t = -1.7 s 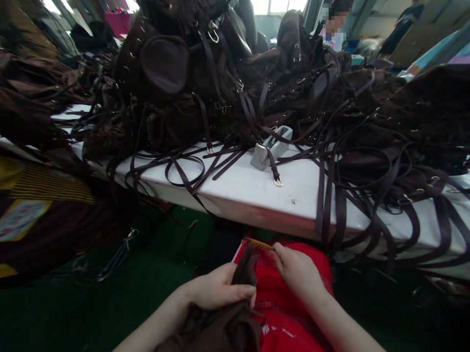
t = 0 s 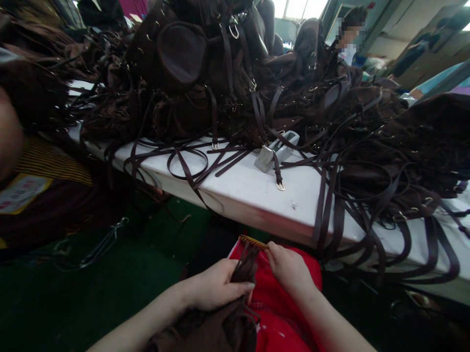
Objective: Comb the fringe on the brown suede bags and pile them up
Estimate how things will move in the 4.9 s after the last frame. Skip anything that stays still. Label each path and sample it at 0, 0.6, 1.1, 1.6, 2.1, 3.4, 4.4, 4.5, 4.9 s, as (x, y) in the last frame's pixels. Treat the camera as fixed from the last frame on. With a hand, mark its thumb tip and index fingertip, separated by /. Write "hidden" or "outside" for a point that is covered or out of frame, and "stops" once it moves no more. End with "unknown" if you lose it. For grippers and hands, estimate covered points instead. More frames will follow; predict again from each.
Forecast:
yellow wide-tooth comb: (255, 242) (249, 266) (256, 247) (268, 244) (251, 265) (252, 245) (232, 266) (236, 258) (255, 233)
brown suede fringed bag: (217, 323) (214, 331) (213, 331) (215, 334) (214, 336) (206, 327) (197, 314) (196, 313) (208, 316)
left hand: (262, 293)/(253, 307) (259, 285)/(261, 287) (262, 283)/(254, 304) (261, 286)/(256, 297) (261, 288)/(260, 296) (249, 273)/(245, 287) unknown
right hand: (271, 249)/(272, 254) (266, 277)/(264, 285) (268, 258)/(269, 264) (282, 258)/(284, 274) (265, 276)/(265, 283) (263, 254)/(266, 259) (242, 291)/(234, 278) (244, 288)/(237, 283) (265, 266)/(259, 268)

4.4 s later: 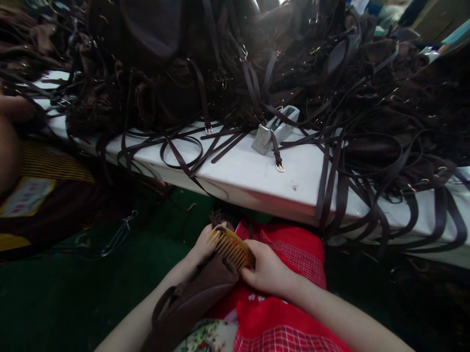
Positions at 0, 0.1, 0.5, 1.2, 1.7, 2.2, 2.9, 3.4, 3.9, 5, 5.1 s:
yellow wide-tooth comb: (234, 248) (236, 241) (254, 217) (255, 218) (236, 247) (267, 214) (242, 243) (245, 248) (248, 252) stops
brown suede fringed bag: (202, 294) (201, 293) (210, 296) (207, 288) (203, 301) (202, 302) (204, 305) (208, 305) (208, 309) (204, 304) (204, 304)
right hand: (244, 270)/(236, 260) (245, 268)/(239, 264) (265, 247)/(258, 249) (265, 235)/(261, 232) (256, 254)/(253, 252) (273, 226)/(272, 231) (256, 250)/(257, 253) (262, 257)/(262, 262) (265, 260)/(263, 264) (263, 268)/(257, 266) (261, 263)/(260, 268)

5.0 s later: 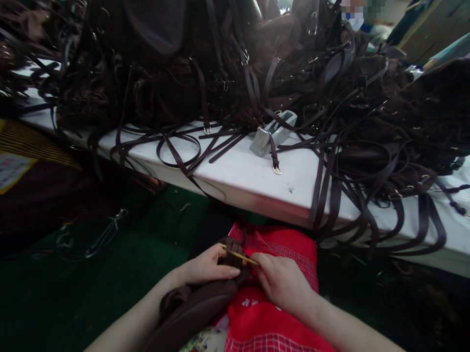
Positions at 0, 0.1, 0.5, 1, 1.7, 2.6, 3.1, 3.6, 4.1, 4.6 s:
yellow wide-tooth comb: (242, 257) (240, 254) (270, 221) (247, 258) (230, 247) (240, 254) (248, 235) (265, 219) (267, 223) (268, 219)
brown suede fringed bag: (198, 306) (199, 306) (199, 304) (198, 298) (196, 297) (192, 300) (193, 308) (190, 291) (170, 258) (149, 224)
left hand: (239, 276)/(245, 270) (243, 275)/(251, 276) (241, 263)/(249, 283) (236, 266)/(238, 261) (230, 270)/(239, 262) (230, 267)/(235, 265) (228, 298)/(232, 293) (209, 227)/(208, 223) unknown
right hand: (258, 269)/(252, 267) (256, 264)/(255, 269) (279, 232)/(280, 238) (263, 273)/(261, 279) (244, 261)/(242, 264) (254, 268)/(248, 269) (263, 245)/(261, 245) (275, 232)/(273, 237) (275, 235)/(273, 241) (271, 239)/(268, 230)

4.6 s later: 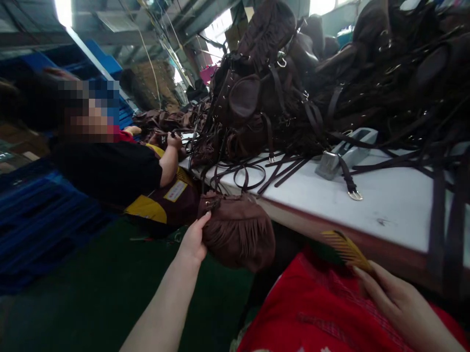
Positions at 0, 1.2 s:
yellow wide-tooth comb: (348, 251) (295, 287)
brown suede fringed bag: (236, 231) (287, 253)
left hand: (214, 215)/(216, 210) (257, 239)/(261, 241)
right hand: (356, 278)/(350, 266) (311, 300)/(324, 313)

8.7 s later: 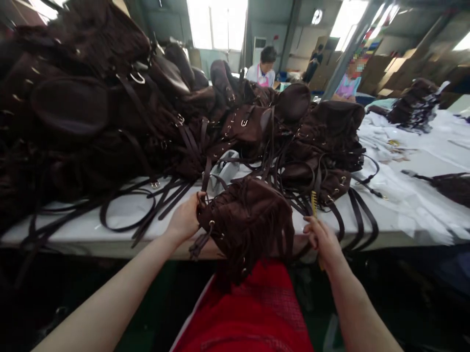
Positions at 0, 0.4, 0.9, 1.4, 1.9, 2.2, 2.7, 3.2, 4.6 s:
yellow wide-tooth comb: (314, 207) (262, 224) (267, 275) (255, 241) (236, 224) (253, 243) (258, 233) (268, 203) (427, 344)
brown suede fringed bag: (246, 225) (252, 221) (254, 222) (252, 217) (251, 220) (252, 220) (251, 221) (247, 226) (315, 289)
left hand: (205, 212)/(207, 198) (216, 210)/(215, 195) (218, 206)/(219, 198) (217, 206)/(218, 200) (216, 206)/(218, 200) (217, 207)/(218, 201) (216, 207)/(218, 200) (214, 207)/(216, 202) (276, 266)/(276, 267)
right hand: (311, 217)/(304, 220) (275, 228)/(282, 229) (276, 277)/(290, 276) (259, 250)/(275, 244) (245, 230)/(257, 228) (259, 249)/(272, 248) (269, 246)/(279, 246) (278, 218)/(277, 191) (389, 333)/(375, 308)

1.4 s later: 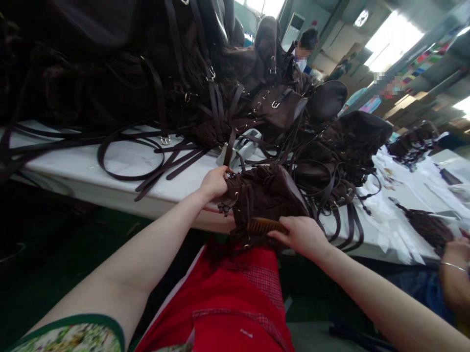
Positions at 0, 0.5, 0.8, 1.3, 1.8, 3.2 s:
yellow wide-tooth comb: (266, 226) (253, 205) (263, 227) (272, 219) (290, 193) (403, 335)
brown suede fringed bag: (264, 202) (263, 205) (264, 205) (262, 207) (258, 210) (325, 279)
left hand: (232, 183)/(233, 177) (231, 183)/(233, 176) (232, 184)/(233, 178) (231, 183)/(233, 177) (230, 182)/(232, 178) (307, 253)/(303, 254)
right hand: (270, 235)/(284, 233) (263, 213)/(272, 214) (269, 234)/(280, 235) (282, 233)/(289, 235) (296, 210)/(302, 184) (373, 323)/(363, 302)

